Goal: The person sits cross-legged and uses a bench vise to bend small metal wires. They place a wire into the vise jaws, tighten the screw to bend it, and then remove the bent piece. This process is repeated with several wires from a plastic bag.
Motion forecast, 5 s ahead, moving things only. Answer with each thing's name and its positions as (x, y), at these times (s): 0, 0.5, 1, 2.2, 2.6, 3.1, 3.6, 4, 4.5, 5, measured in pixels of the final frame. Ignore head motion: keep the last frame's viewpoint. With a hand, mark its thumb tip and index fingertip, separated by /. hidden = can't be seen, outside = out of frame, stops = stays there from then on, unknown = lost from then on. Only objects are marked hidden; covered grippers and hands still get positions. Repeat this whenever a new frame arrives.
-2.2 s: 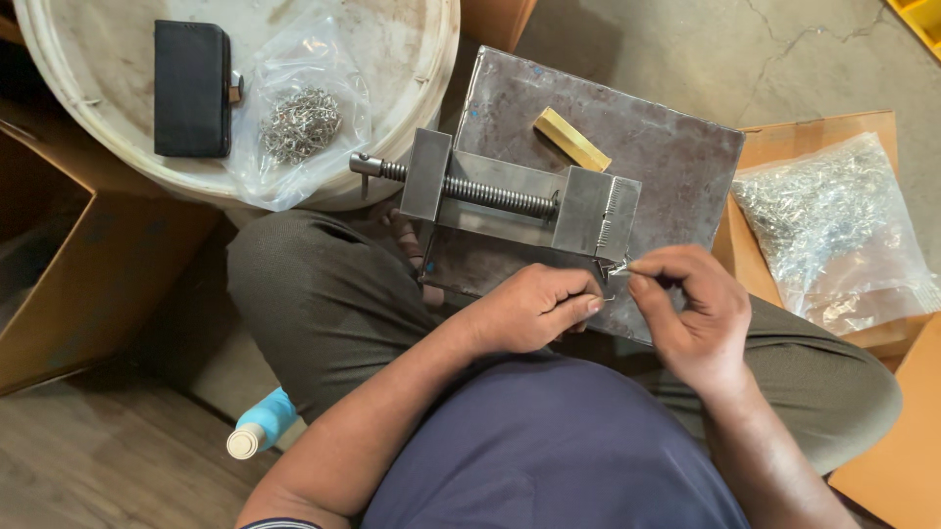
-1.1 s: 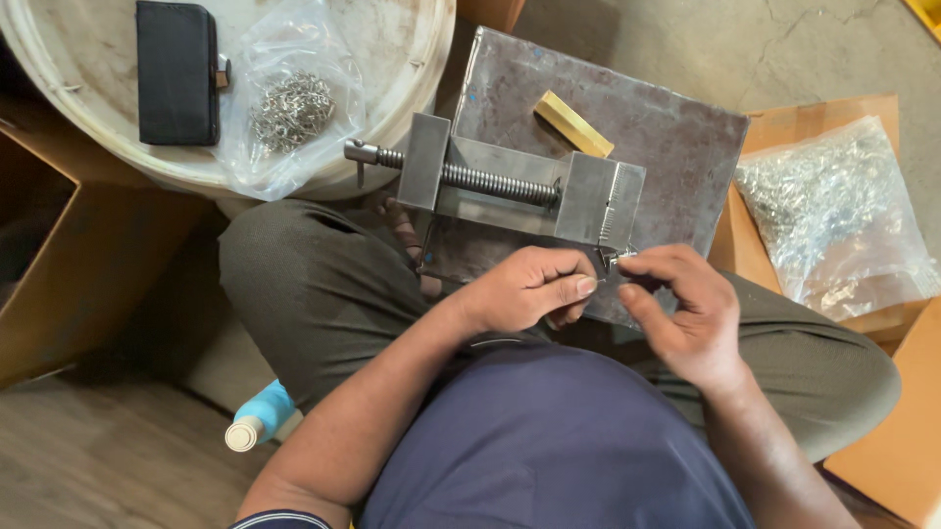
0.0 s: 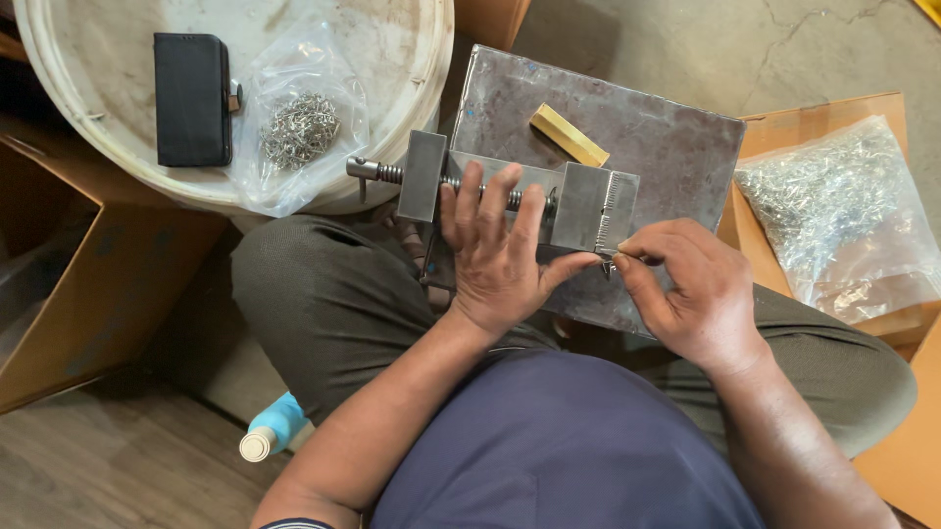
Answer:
right hand: (622, 257)/(632, 250) (606, 262)/(610, 243) (671, 257)/(674, 245) (657, 261)/(662, 251) (643, 255)/(646, 237) (636, 237)/(639, 227) (647, 238)/(657, 233) (641, 248)/(644, 233) (630, 275)/(633, 262) (627, 265)/(630, 253)

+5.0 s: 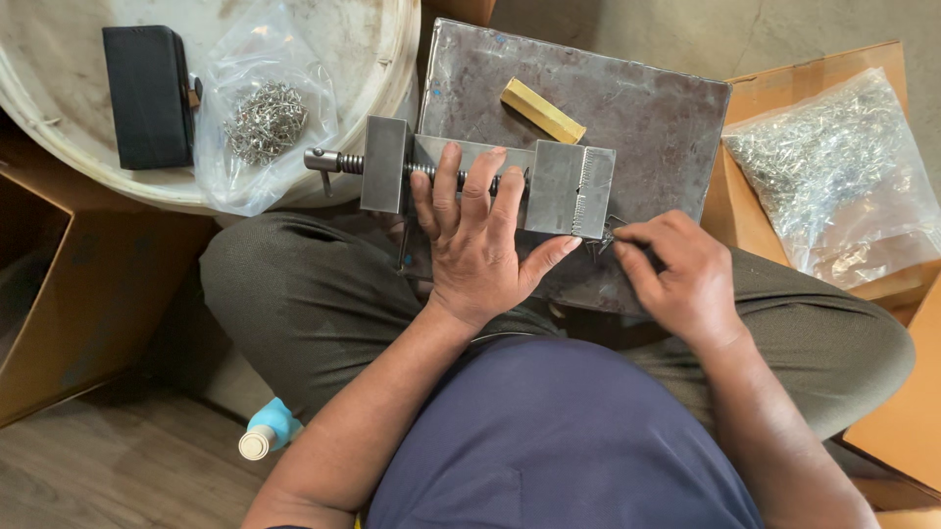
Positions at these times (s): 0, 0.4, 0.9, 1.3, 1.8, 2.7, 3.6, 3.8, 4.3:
small metal wire: hidden hidden hidden (645, 227) (601, 240) (577, 281) (588, 234) (588, 234) (582, 229)
left hand: (574, 243)/(515, 168) (573, 242)/(516, 168) (574, 242)/(515, 169) (576, 244)/(517, 171) (574, 244)/(520, 173) (561, 268)/(561, 278) (580, 248)/(519, 171) (580, 246)/(523, 174) (580, 245)/(527, 177)
right hand: (619, 245)/(622, 231) (608, 242)/(611, 226) (623, 229)/(625, 220) (662, 226)/(657, 223) (631, 240)/(622, 241) (588, 288)/(594, 277) (602, 237)/(609, 229) (600, 238)/(605, 228) (593, 235)/(597, 220)

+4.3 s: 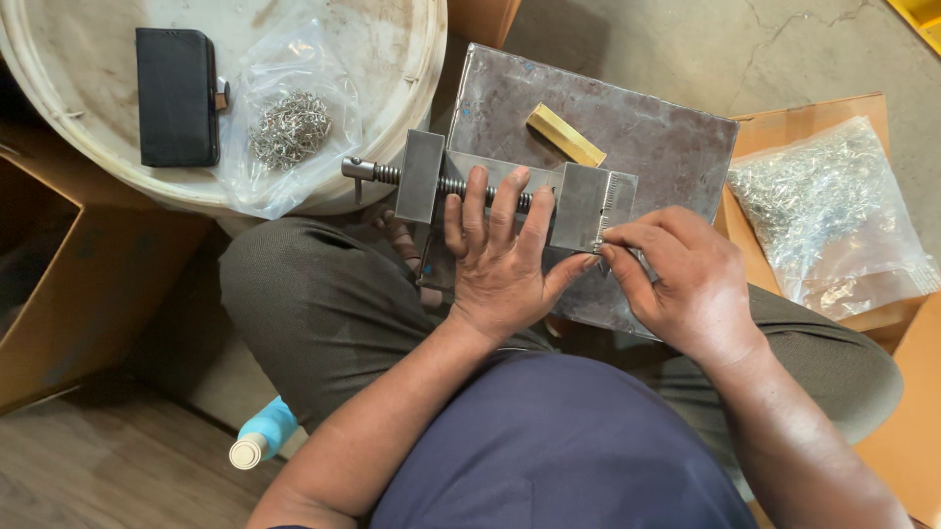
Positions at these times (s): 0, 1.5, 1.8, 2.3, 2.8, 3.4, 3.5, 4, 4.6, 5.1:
small metal wire: hidden hidden (621, 267) (625, 309) (599, 307) (611, 260) (612, 257) (607, 254) (602, 252) hidden
left hand: (591, 260)/(545, 193) (579, 256)/(537, 192) (578, 258)/(537, 193) (600, 301)/(588, 280) (583, 300)/(585, 303) (598, 267)/(568, 218) (595, 265)/(562, 210) stops
right hand: (608, 251)/(614, 236) (646, 277)/(650, 264) (631, 276)/(636, 271) (643, 312)/(634, 316) (612, 319)/(613, 308) (624, 261)/(634, 254) (625, 260)/(635, 253) (619, 256)/(628, 248) (610, 259)/(614, 244) (626, 263)/(631, 247)

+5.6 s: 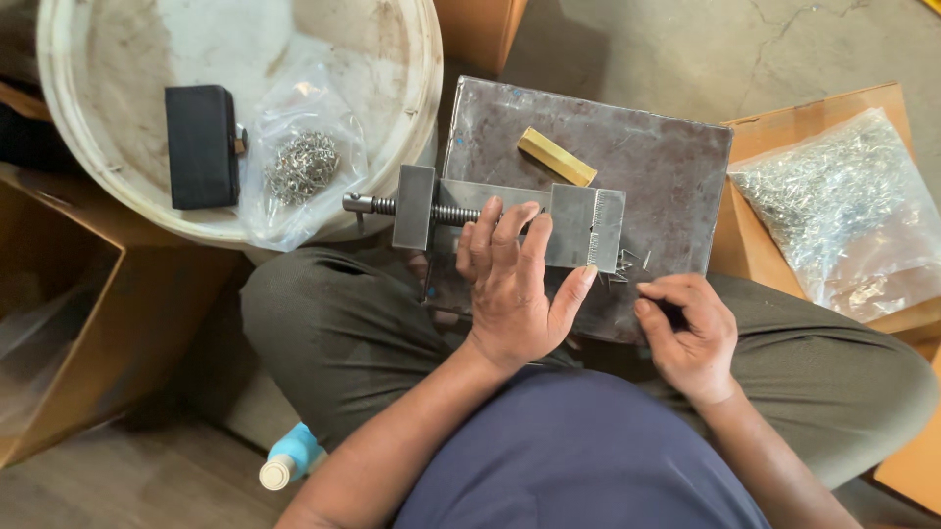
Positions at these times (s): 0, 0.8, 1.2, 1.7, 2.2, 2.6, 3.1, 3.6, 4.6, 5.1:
left hand: (589, 271)/(546, 217) (583, 272)/(551, 219) (352, 197)/(366, 212) (347, 173)/(361, 163) (373, 169)/(346, 122) (370, 217)/(344, 192) (331, 169)/(364, 175) (370, 151)/(363, 134) (385, 154)/(376, 187) (394, 150)/(385, 183)
right hand: (642, 298)/(649, 286) (633, 298)/(641, 279) (634, 305)/(640, 283) (630, 303)/(635, 285) (624, 303)/(629, 289) (621, 301)/(627, 287) (620, 301)/(625, 287) (618, 301)/(625, 288) (622, 291)/(653, 242) (497, 278)/(515, 156)

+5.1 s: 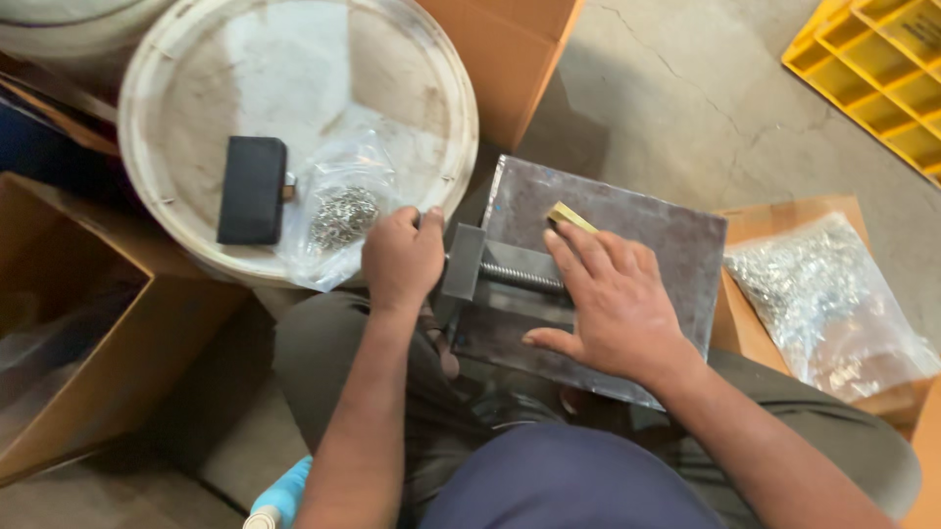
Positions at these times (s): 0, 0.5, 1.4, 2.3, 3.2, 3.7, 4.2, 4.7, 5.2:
steel bench vise: (535, 276) (531, 284) (534, 278) (533, 273) (539, 267) (537, 269) (521, 260) stops
brass hexagonal bar: (575, 220) (575, 220) (575, 220) (575, 220) (624, 207) (634, 200) (661, 190) hidden hidden
left hand: (436, 211)/(423, 239) (433, 218)/(410, 236) (423, 209)/(421, 240) (441, 214)/(402, 199) (615, 323)/(580, 247) (609, 322)/(576, 253) (602, 316)/(556, 250) stops
right hand: (528, 337)/(554, 229) (536, 317)/(548, 238) (544, 306)/(547, 237) (620, 222)/(614, 185) (615, 192)/(612, 177) (641, 178)/(635, 167) (694, 153)/(667, 158) (704, 177)/(677, 221) (696, 181)/(673, 229)

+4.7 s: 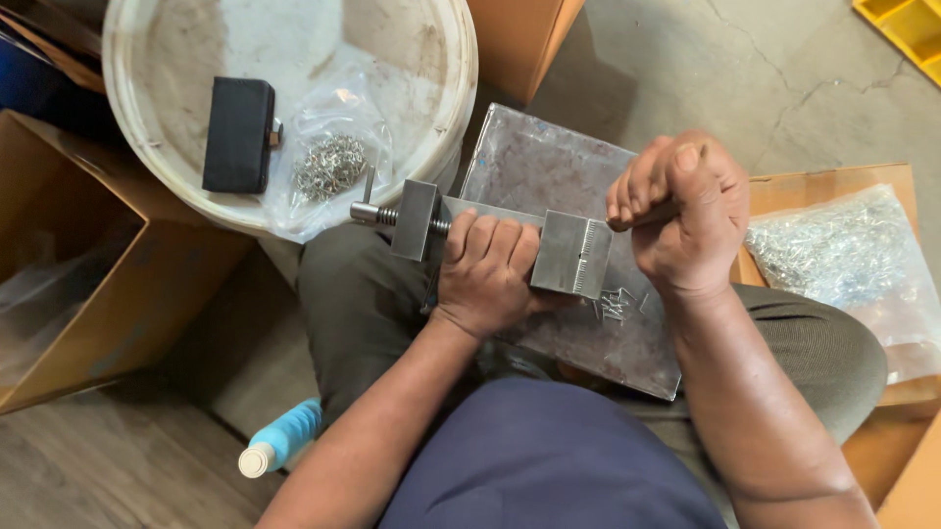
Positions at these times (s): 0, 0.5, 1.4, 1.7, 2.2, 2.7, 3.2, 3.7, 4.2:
right hand: (696, 150)/(666, 201) (685, 154)/(660, 209) (749, 185)/(695, 230) (712, 192)/(667, 235) (652, 211)/(621, 243) (677, 220)/(640, 259) (706, 255)/(664, 289) (667, 288)/(635, 318) (648, 243)/(625, 275)

